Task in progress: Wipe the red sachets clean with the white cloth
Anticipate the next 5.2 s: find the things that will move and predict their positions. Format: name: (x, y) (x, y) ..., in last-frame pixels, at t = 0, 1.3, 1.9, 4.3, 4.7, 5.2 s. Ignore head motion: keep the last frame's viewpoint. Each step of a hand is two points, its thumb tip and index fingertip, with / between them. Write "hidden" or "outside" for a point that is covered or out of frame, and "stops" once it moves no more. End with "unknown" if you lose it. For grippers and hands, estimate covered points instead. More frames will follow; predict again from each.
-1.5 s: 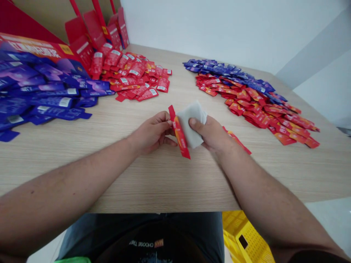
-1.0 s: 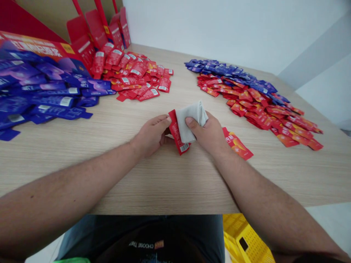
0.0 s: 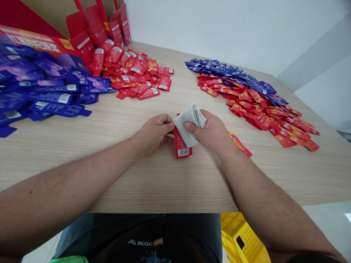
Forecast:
folded white cloth: (189, 124) (175, 145) (192, 119) (177, 147) (171, 141) (171, 143)
red sachet: (182, 142) (175, 123) (183, 146) hidden hidden hidden
red sachet: (239, 144) (239, 144) (239, 144) (241, 144) (217, 111) (164, 131)
left hand: (178, 125)/(173, 125) (169, 119)/(167, 118) (180, 131)/(176, 128) (220, 139)/(220, 134) (204, 101)/(204, 98) (169, 115)/(162, 118)
right hand: (185, 123)/(192, 123) (173, 143)/(182, 137) (188, 120)/(193, 120) (171, 132)/(172, 120) (167, 146)/(171, 136) (166, 148)/(173, 141)

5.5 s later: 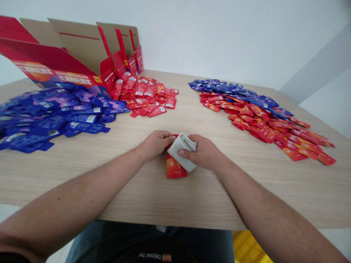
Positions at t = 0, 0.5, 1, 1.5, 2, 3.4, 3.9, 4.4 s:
folded white cloth: (183, 151) (181, 157) (191, 142) (194, 141) (195, 139) (184, 149) (187, 145) (190, 141)
red sachet: (175, 162) (166, 163) (179, 154) (180, 161) (180, 161) (174, 135) (185, 151) (176, 151)
left hand: (179, 139)/(175, 146) (179, 139)/(175, 143) (178, 143)/(175, 145) (176, 151)/(174, 153) (177, 152)/(173, 154) (174, 138)/(169, 135) (180, 143)/(176, 143) (182, 145)/(179, 143)
right hand: (179, 152)/(184, 148) (177, 160)/(181, 154) (186, 143)/(189, 140) (187, 140)/(190, 140) (188, 139)/(191, 139) (178, 154)/(184, 150) unknown

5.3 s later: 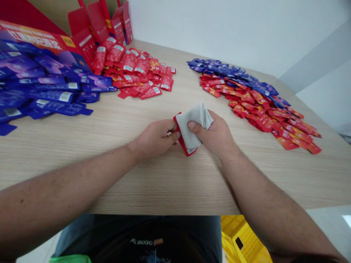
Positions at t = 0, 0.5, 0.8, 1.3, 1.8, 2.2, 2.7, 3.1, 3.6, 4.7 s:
folded white cloth: (194, 126) (188, 131) (188, 138) (181, 148) (181, 149) (187, 130) (191, 129) (199, 119) (192, 122) (184, 125)
red sachet: (183, 139) (178, 118) (173, 117) (175, 124) (175, 126) (179, 148) (180, 155) (170, 131) (154, 64) (163, 74)
left hand: (179, 135)/(179, 139) (182, 134)/(185, 133) (170, 120)/(172, 118) (174, 126)/(171, 124) (173, 126)/(171, 124) (180, 134)/(177, 133) (183, 141)/(179, 140) (170, 118)/(164, 120) (156, 52)/(153, 56) (188, 128)/(182, 115)
right hand: (187, 125)/(192, 122) (182, 133)/(187, 129) (184, 140)/(191, 135) (179, 146)/(185, 139) (178, 153)/(184, 145) (181, 132)/(189, 129) (187, 128)/(195, 127) (196, 116)/(198, 118) (191, 120)/(194, 123) (181, 127)/(186, 127)

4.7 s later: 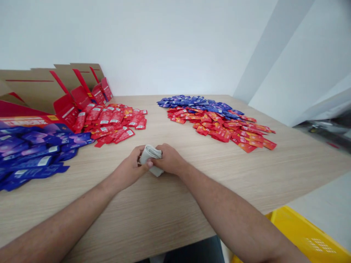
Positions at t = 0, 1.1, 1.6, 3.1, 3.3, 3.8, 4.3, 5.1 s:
folded white cloth: (152, 159) (151, 167) (151, 167) (151, 166) (151, 166) stops
bunch of red sachets: (180, 115) (178, 116) (177, 117) (173, 129) (174, 130) (184, 141) (185, 154) (193, 169)
red sachet: hidden hidden hidden (162, 127) (161, 128) (169, 153) (172, 169) (170, 191)
left hand: (152, 161)/(150, 150) (149, 162)/(147, 163) (149, 163)/(147, 165) (149, 163)/(147, 163) (148, 161)/(147, 162) (149, 159)/(147, 160) stops
right hand: (150, 161)/(155, 159) (173, 112)/(176, 109) (169, 114)/(172, 109) (158, 120)/(160, 116) (161, 124)/(162, 120) (167, 145)/(166, 136) (173, 136)/(172, 124) (177, 144)/(177, 135)

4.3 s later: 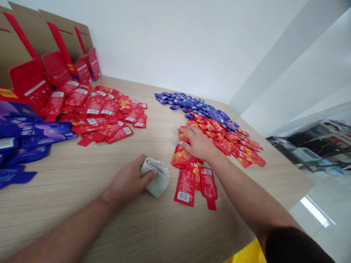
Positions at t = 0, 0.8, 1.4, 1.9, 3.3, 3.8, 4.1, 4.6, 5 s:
folded white cloth: (156, 176) (155, 175) (153, 172) outside (230, 253) (206, 201) (217, 196) (212, 195) (170, 159)
bunch of red sachets: (194, 167) (196, 181) (206, 181) stops
red sachet: (185, 187) (185, 216) (185, 216) (185, 216) (161, 187) (143, 169) (141, 167) (144, 169) (148, 167)
left hand: (156, 170)/(151, 169) (156, 169)/(150, 168) (154, 168)/(148, 166) outside (156, 189)/(152, 186) (137, 164)/(135, 169) (134, 161)/(133, 166) (140, 164)/(136, 168) (144, 164)/(142, 166)
right hand: (180, 143)/(180, 129) (180, 151)/(180, 140) (226, 222)/(227, 197) outside/(199, 253) (228, 256)/(221, 240) (202, 201)/(201, 194) (213, 196)/(209, 187) (206, 192)/(200, 181) (165, 158)/(166, 150)

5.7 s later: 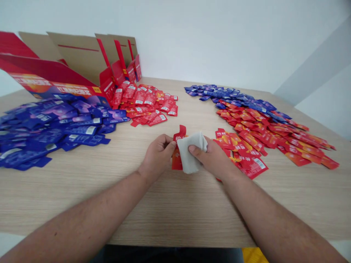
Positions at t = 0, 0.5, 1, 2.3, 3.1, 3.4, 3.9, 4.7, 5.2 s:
red sachet: (178, 149) (180, 161) stops
left hand: (175, 142)/(173, 147) (179, 146)/(176, 153) stops

